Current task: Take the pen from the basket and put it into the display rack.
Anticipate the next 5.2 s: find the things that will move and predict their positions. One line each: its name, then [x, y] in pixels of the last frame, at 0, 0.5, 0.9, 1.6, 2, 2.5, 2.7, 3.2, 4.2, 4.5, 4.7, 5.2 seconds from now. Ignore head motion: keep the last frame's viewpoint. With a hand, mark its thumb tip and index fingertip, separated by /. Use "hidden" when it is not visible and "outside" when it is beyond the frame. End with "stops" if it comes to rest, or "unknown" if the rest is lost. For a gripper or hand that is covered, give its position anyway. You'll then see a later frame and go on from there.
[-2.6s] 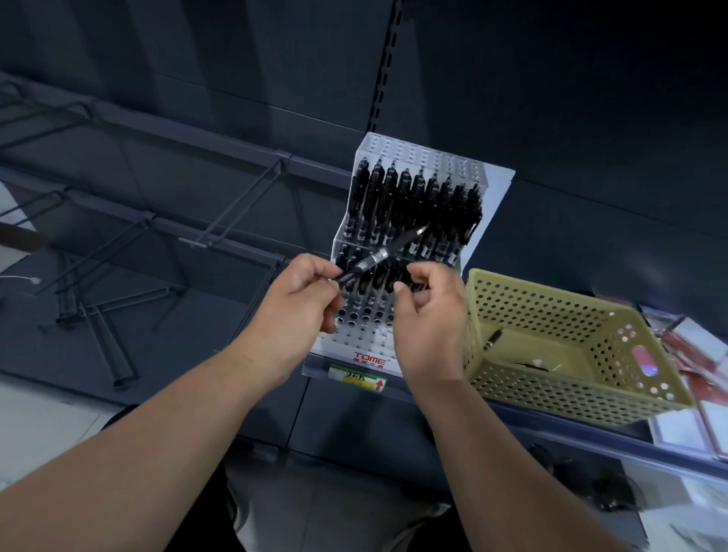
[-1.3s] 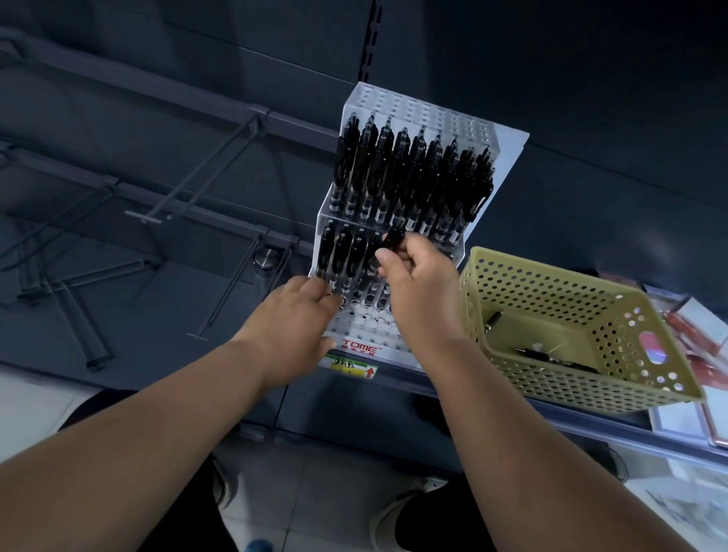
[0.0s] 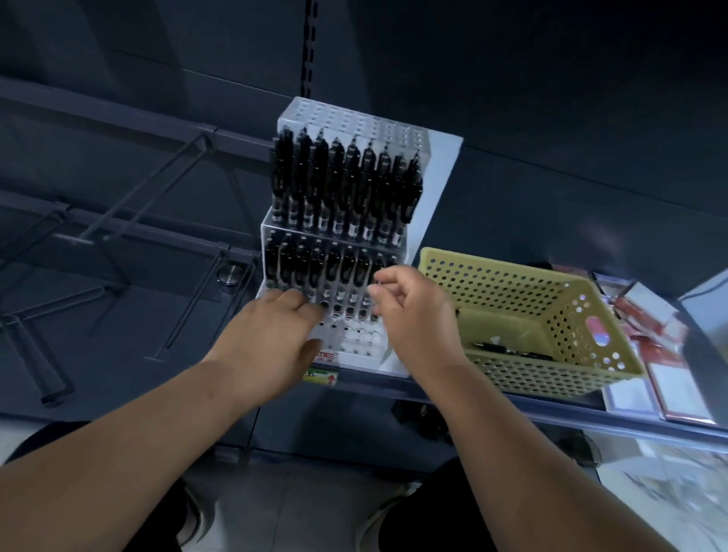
yellow perforated plastic basket: [526, 324] [526, 324] [534, 338] [539, 346] [537, 342] [526, 330] stops
black gel pen: hidden hidden hidden hidden hidden hidden hidden hidden [372, 308] [309, 262] [315, 268] [297, 258]
black gel pen: hidden hidden [469, 364] [470, 362] [467, 371] [491, 307] [497, 295] [451, 271] [346, 277] [302, 260] [311, 266] [294, 255]
black gel pen: hidden hidden hidden hidden hidden hidden hidden hidden [324, 296] [286, 274] [295, 282] [280, 269]
left hand: [327, 341]/[329, 307] [453, 310]/[446, 284] [429, 295]/[430, 283] [438, 306]/[440, 296] [437, 301]/[439, 286] [448, 281]/[436, 264] [465, 258]/[451, 255] [448, 280]/[435, 302] [340, 317]/[348, 318] [327, 319]/[323, 312] [341, 319]/[333, 317] [324, 313]/[314, 309]
right hand: [380, 280]/[379, 275] [523, 286]/[524, 278] [523, 349]/[523, 317] [511, 388]/[500, 367] [503, 371]/[492, 364] [538, 306]/[524, 301] [543, 295]/[532, 290] [523, 254]/[510, 246] [381, 278]/[368, 272] [403, 278]/[391, 268] [404, 275]/[393, 266] [383, 305]/[379, 268]

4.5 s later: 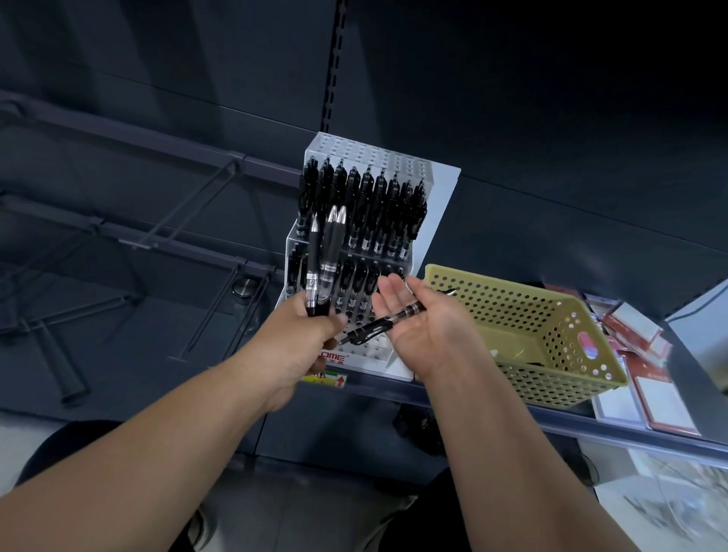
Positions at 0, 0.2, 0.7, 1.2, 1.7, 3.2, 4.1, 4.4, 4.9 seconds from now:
black gel pen: [398, 316] [399, 313] [384, 308] [379, 284] [364, 273] hidden hidden hidden hidden
black gel pen: [331, 267] [336, 272] [320, 264] [303, 256] [294, 258] [339, 314] [371, 276] [360, 289] [359, 296]
black gel pen: [324, 266] [332, 271] [317, 262] [301, 256] [291, 259] [327, 263] [308, 259] [306, 265] [313, 274]
black gel pen: [312, 277] [319, 283] [306, 273] [289, 265] [281, 267] [312, 270] [293, 270] [291, 274] [283, 274]
left hand: [344, 316]/[342, 309] [356, 316]/[350, 314] [342, 311]/[333, 308] [308, 263]/[308, 301] [299, 265]/[299, 301] [346, 286]/[347, 303] [314, 272]/[315, 300] [312, 278]/[313, 303] [301, 297]/[318, 305]
right hand: [409, 284]/[398, 277] [410, 282]/[400, 275] [392, 306]/[389, 275] [372, 276]/[364, 277] [370, 268]/[367, 263] [363, 313]/[343, 290] [374, 269]/[371, 287] [366, 280]/[369, 277] [365, 288]/[366, 303]

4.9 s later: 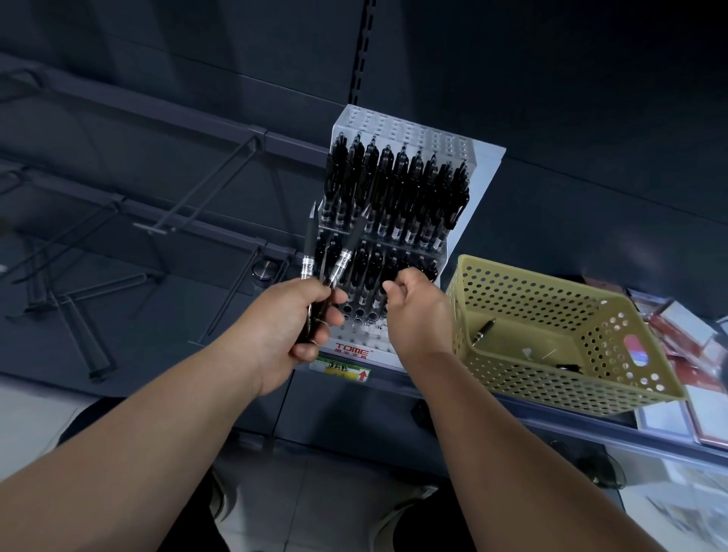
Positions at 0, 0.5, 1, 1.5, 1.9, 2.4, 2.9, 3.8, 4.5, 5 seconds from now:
black gel pen: [340, 265] [355, 266] [380, 303] [430, 296] [423, 277] [400, 293] [401, 286] hidden hidden hidden
black gel pen: [308, 265] [314, 269] [341, 268] [337, 285] [332, 281] [329, 282] [333, 285] [389, 309] [439, 282] [416, 290]
left hand: [327, 291]/[345, 301] [343, 293]/[352, 299] [390, 307]/[365, 304] [345, 256]/[356, 304] [324, 253]/[350, 300] [326, 275]/[345, 300] [334, 277]/[356, 294] [376, 293]/[377, 307] [370, 340]/[369, 292] [368, 344]/[364, 300]
right hand: [394, 280]/[394, 297] [396, 283]/[391, 292] [396, 313]/[370, 277] [428, 283]/[420, 283] [428, 270]/[418, 269] [399, 284]/[416, 310] [397, 283]/[407, 303] [389, 320]/[384, 295] [452, 267]/[448, 270] [418, 279]/[419, 285]

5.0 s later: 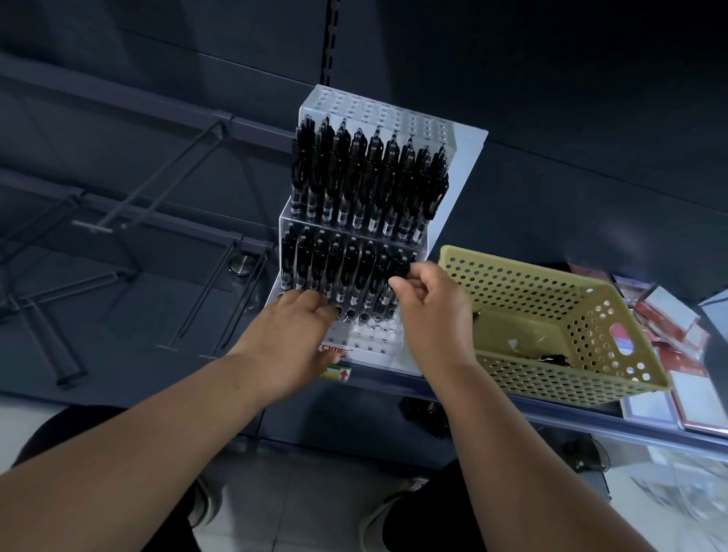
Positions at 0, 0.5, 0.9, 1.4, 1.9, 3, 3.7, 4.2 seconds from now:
yellow perforated plastic basket: [546, 327] [546, 327] [546, 327] [546, 327] [557, 342] [551, 355] stops
bunch of black gel pens: [554, 360] [554, 360] [554, 360] [554, 360] [554, 360] [547, 382] [551, 392] [555, 376]
black gel pen: [470, 326] [470, 326] [470, 326] [470, 326] [470, 326] [518, 346] hidden hidden
left hand: [346, 344]/[341, 297] [346, 344]/[344, 298] [345, 342]/[345, 293] [374, 331]/[370, 300] [467, 322]/[442, 302] [461, 333]/[451, 325] [459, 335]/[446, 326] [459, 329]/[454, 322]
right hand: [396, 274]/[398, 281] [392, 280]/[400, 287] [391, 280]/[402, 295] [503, 277]/[495, 277] [531, 355]/[532, 314] [537, 352]/[535, 343] [552, 407]/[530, 387] [539, 385]/[526, 373]

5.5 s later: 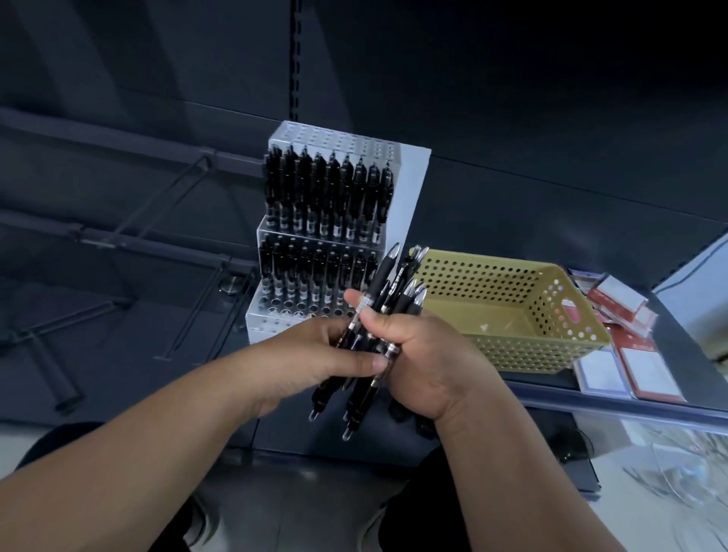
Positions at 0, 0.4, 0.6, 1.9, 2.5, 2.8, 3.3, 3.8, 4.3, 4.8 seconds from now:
bunch of black gel pens: [371, 336] [330, 333] [320, 316] [249, 289] [257, 272] [250, 280] [257, 287] [259, 291] [255, 289] [251, 294]
black gel pen: [387, 359] [349, 354] [357, 345] [344, 323] [303, 326] [369, 300] [375, 271] [366, 289] [361, 291] hidden
black gel pen: hidden hidden hidden hidden hidden hidden hidden hidden [289, 302] [320, 306]
left hand: [394, 371]/[392, 338] [356, 358]/[354, 350] [337, 340]/[341, 342] [288, 311]/[271, 298] [282, 301]/[268, 293] [280, 303]/[268, 295] [288, 305]/[276, 297] [290, 308]/[277, 301] [297, 311]/[285, 301] [297, 313]/[291, 302]
right hand: [355, 317]/[338, 302] [314, 315]/[301, 310] [322, 296]/[315, 290] [393, 314]/[386, 317] [308, 330]/[295, 321] [374, 281]/[373, 280] [388, 258]/[383, 257] [371, 279]/[372, 289] [372, 277]/[370, 277] [340, 264]/[333, 258]

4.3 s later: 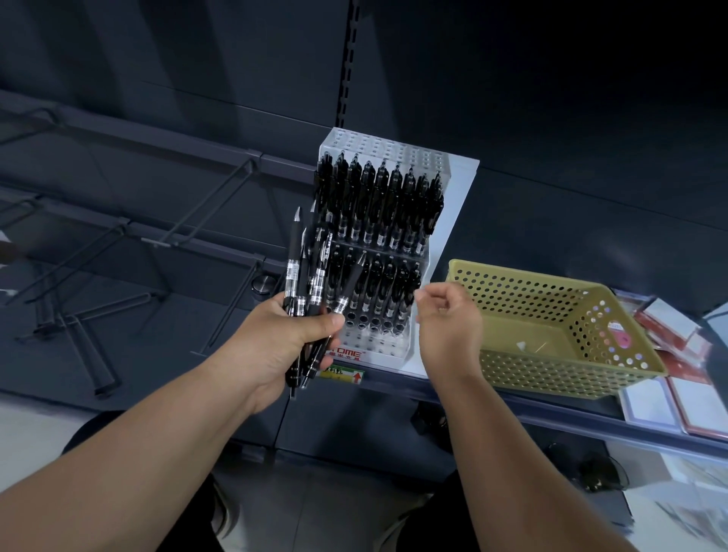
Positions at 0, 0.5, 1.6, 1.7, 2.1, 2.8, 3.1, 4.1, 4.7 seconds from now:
bunch of black gel pens: [307, 296] [304, 301] [262, 294] [261, 293] [246, 287] [236, 288] [238, 287] [296, 301] [267, 294]
black gel pen: [338, 311] [369, 317] [339, 311] [350, 304] [320, 269] [307, 284] [304, 282] hidden hidden
black gel pen: hidden hidden hidden hidden hidden hidden hidden [339, 307] [348, 263]
left hand: [346, 321]/[334, 309] [348, 324]/[339, 310] [298, 299]/[284, 300] [286, 287]/[278, 301] [264, 278]/[262, 296] [256, 280]/[253, 297] [258, 282]/[257, 297] [324, 317]/[311, 308] [295, 298]/[291, 303]
right hand: [418, 289]/[414, 288] [391, 275]/[384, 269] [338, 309]/[335, 299] [347, 290]/[346, 280] [327, 250]/[319, 251] [310, 277]/[316, 294] [311, 276]/[319, 295] [363, 271]/[365, 288] [364, 240]/[365, 228]

